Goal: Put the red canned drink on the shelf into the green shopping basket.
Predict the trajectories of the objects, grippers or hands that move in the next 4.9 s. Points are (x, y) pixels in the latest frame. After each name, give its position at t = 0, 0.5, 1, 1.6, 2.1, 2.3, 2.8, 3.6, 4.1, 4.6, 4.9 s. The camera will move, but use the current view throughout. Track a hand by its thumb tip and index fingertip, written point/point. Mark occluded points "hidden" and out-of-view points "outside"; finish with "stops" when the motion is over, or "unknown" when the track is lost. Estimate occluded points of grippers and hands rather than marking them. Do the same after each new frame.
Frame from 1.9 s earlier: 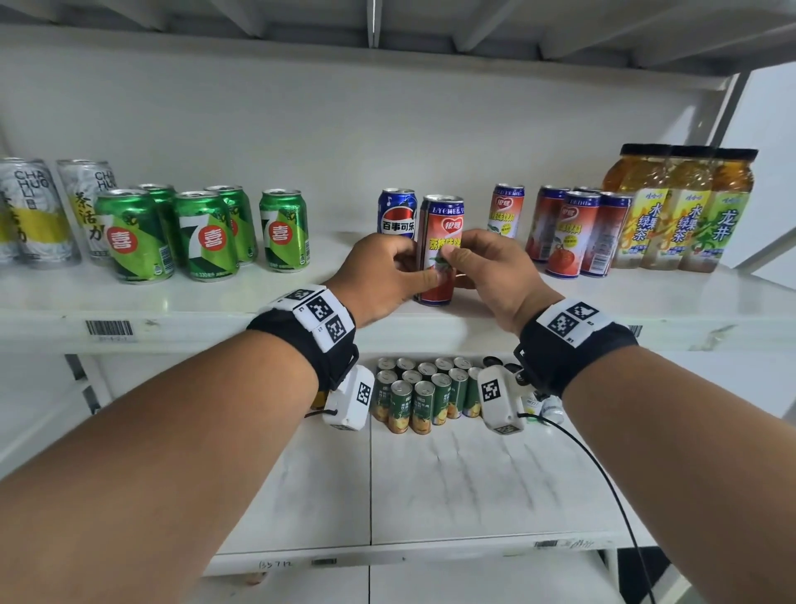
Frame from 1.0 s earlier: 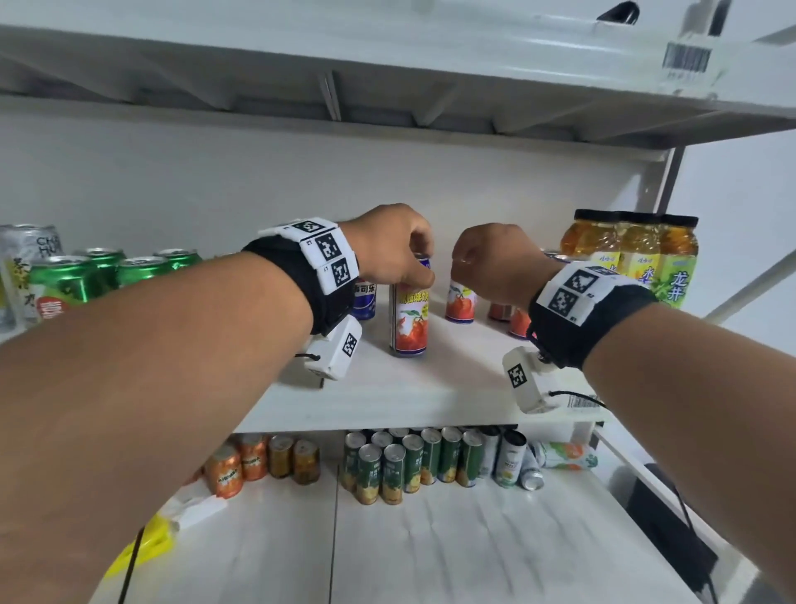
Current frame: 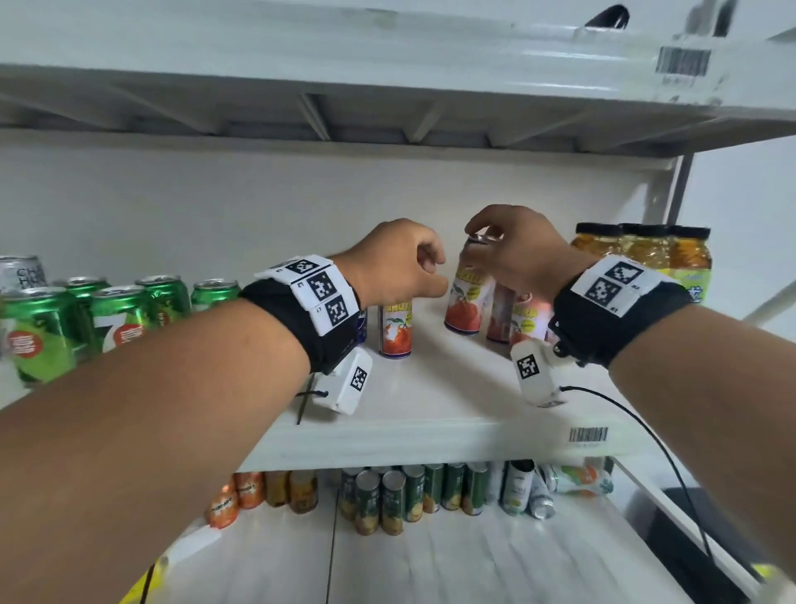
red lychee drink can: (469, 286) (480, 297) (491, 290) (497, 291) (468, 313) (447, 315) (440, 325) stops
red lychee drink can: (529, 315) (529, 315) (529, 315) (529, 315) (529, 315) (529, 315) (529, 315) (534, 289) (544, 292) (515, 291) (484, 297)
left hand: (445, 284)/(439, 264) (487, 301)/(462, 306) (492, 312)/(479, 298) (486, 307)/(475, 294) (435, 299)/(426, 275) (414, 281)/(402, 254) (476, 267)/(464, 255) (551, 305)/(544, 292) (579, 308)/(552, 290) (538, 309)/(510, 284) (514, 317)/(490, 290)
right hand: (464, 245)/(468, 229) (473, 259)/(492, 270) (496, 257)/(483, 265) (486, 288)/(490, 246) (450, 288)/(458, 272) (431, 294)/(442, 278) (494, 275)/(502, 267) (532, 247)/(539, 230) (540, 258)/(551, 263) (512, 265)/(527, 251) (482, 266)/(484, 246)

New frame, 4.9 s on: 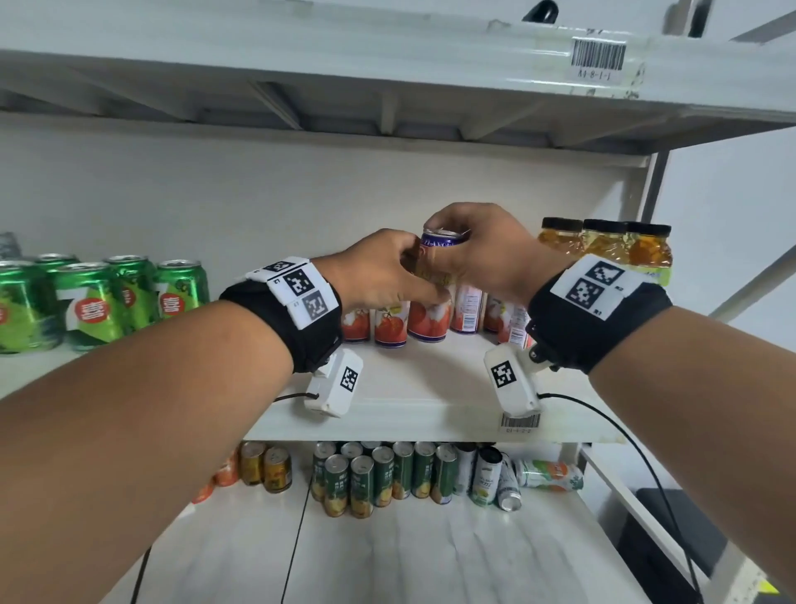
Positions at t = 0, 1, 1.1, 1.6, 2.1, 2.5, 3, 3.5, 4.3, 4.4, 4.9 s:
red lychee drink can: (435, 285) (354, 313) (379, 313) stops
red lychee drink can: (468, 299) (468, 299) (468, 299) (468, 299) (474, 293) (463, 255) (456, 273) (416, 280) (395, 321) stops
red lychee drink can: (519, 320) (519, 320) (519, 320) (519, 320) (519, 320) (519, 320) (519, 320) (519, 320) (519, 320) (519, 320) (548, 315)
left hand: (450, 303)/(436, 277) (319, 273)/(315, 271) (343, 257)/(335, 257) (448, 266)/(437, 253) (442, 265)/(434, 255) (460, 270)/(447, 258) (477, 291)/(446, 276) (396, 286)/(385, 269) (431, 258)/(420, 244) (460, 260)/(449, 248) (519, 298)/(505, 279)
right hand: (423, 253)/(428, 234) (325, 263)/(342, 255) (345, 244)/(360, 247) (461, 257)/(463, 242) (464, 272)/(455, 258) (455, 215)/(458, 194) (443, 252)/(463, 223) (399, 251)/(401, 225) (440, 249)/(439, 241) (482, 250)/(477, 242) (517, 289)/(521, 273)

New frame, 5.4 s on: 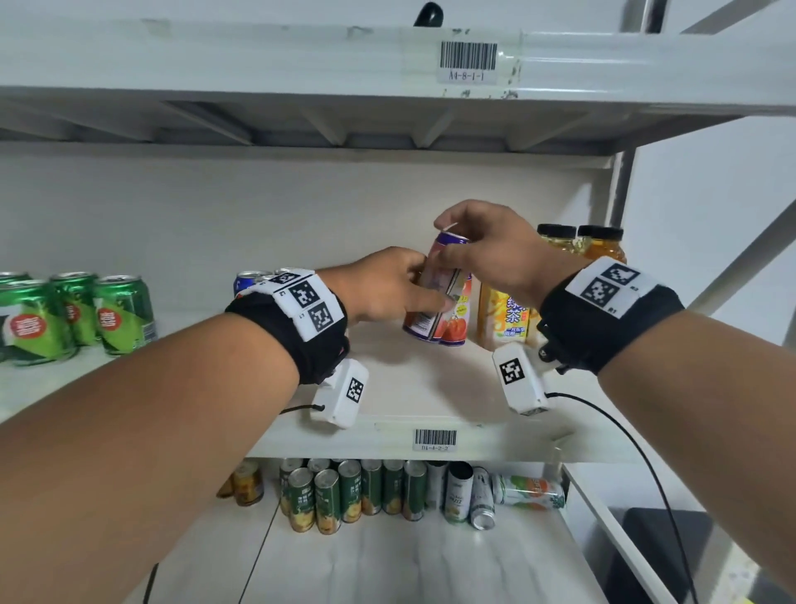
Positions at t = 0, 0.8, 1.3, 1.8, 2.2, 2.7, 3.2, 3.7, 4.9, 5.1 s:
red lychee drink can: (446, 288) (364, 313) (363, 337) (363, 337) (363, 337) (363, 337) (363, 337) (359, 330) (680, 479) (751, 586)
red lychee drink can: (450, 313) (450, 313) (450, 313) (450, 313) (448, 312) (435, 263) (414, 286) (409, 300) (794, 482) outside
left hand: (448, 305)/(439, 291) (313, 297)/(315, 281) (352, 275)/(349, 258) (422, 284)/(411, 272) (427, 291)/(418, 281) (439, 267)/(430, 264) (422, 302)/(403, 276) (377, 295)/(372, 262) (755, 456)/(734, 424) outside
right hand: (435, 254)/(440, 229) (341, 291)/(345, 262) (355, 283)/(364, 262) (444, 272)/(440, 253) (442, 287)/(446, 272) (433, 228)/(442, 204) (398, 254)/(414, 224) (397, 275)/(388, 257) (779, 462)/(784, 426) outside

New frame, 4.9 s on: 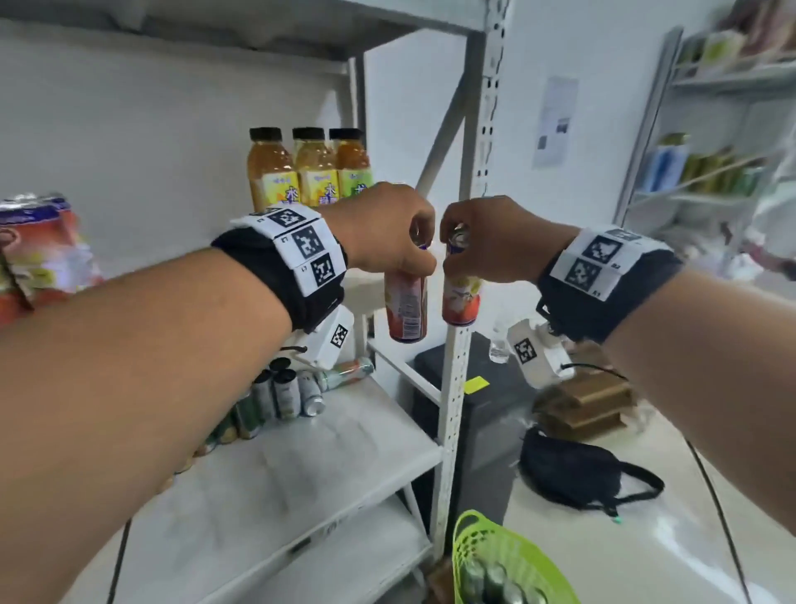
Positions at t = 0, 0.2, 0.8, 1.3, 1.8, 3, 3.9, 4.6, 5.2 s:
red lychee drink can: hidden hidden hidden hidden hidden outside (15, 316) (474, 433) (486, 574)
red lychee drink can: (47, 255) hidden hidden hidden hidden (15, 256) (151, 291) (502, 437) (508, 584)
red lychee drink can: (405, 295) (452, 347) (487, 488) outside hidden hidden hidden hidden hidden
red lychee drink can: (461, 279) (498, 339) (512, 492) outside hidden hidden hidden hidden hidden
left hand: (431, 262)/(422, 248) (475, 323)/(469, 308) (495, 486)/(490, 468) (488, 596)/(488, 581) (442, 559)/(434, 549) outside (65, 251)/(53, 245) (488, 428)/(481, 411) (495, 567)/(485, 554)
right hand: (444, 263)/(446, 242) (489, 326)/(488, 308) (514, 484)/(514, 471) outside/(510, 594) (456, 560)/(453, 544) outside (105, 266)/(127, 227) (496, 434)/(499, 422) (506, 578)/(508, 568)

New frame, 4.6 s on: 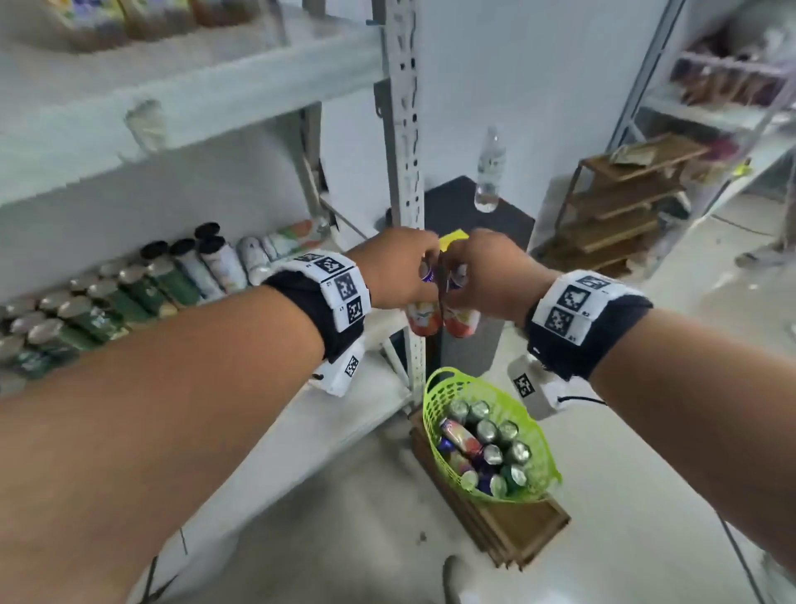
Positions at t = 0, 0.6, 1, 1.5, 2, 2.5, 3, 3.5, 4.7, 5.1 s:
red lychee drink can: outside outside outside outside outside outside outside outside (490, 342) (468, 420)
red lychee drink can: hidden hidden hidden hidden outside outside outside outside (519, 345) (497, 422)
red lychee drink can: (423, 299) (460, 412) hidden hidden hidden hidden hidden hidden hidden hidden
red lychee drink can: (460, 300) (480, 418) hidden hidden hidden hidden hidden hidden hidden hidden
left hand: (434, 293)/(427, 272) (464, 415)/(456, 404) (450, 457)/(447, 443) (243, 441)/(237, 428) outside unknown
right hand: (445, 300)/(451, 284) (473, 423)/(478, 414) (457, 458)/(459, 441) (262, 433)/(265, 413) outside unknown

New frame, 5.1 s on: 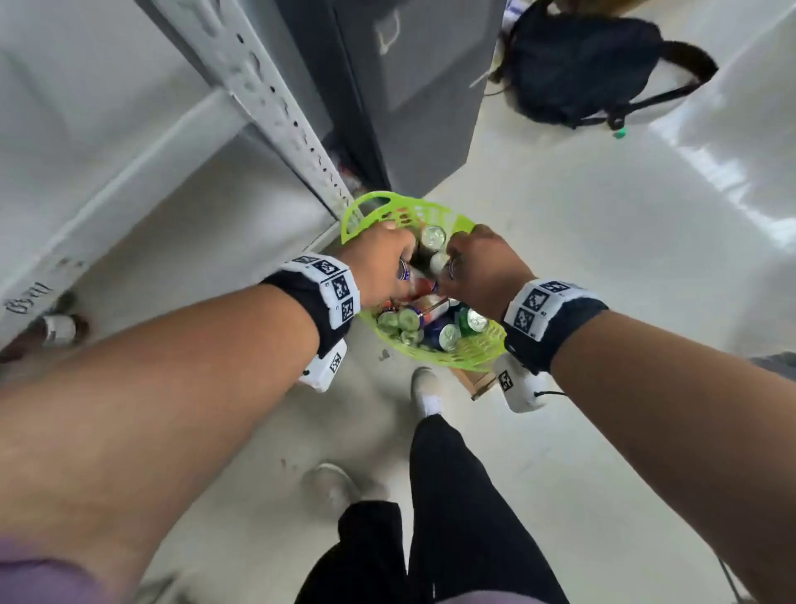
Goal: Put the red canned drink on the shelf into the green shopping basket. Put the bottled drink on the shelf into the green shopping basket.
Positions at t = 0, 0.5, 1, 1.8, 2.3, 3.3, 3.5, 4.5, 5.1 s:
left hand: (409, 289)/(400, 264) (373, 321)/(374, 297) outside unknown
right hand: (439, 279)/(453, 260) (403, 307)/(408, 285) outside unknown

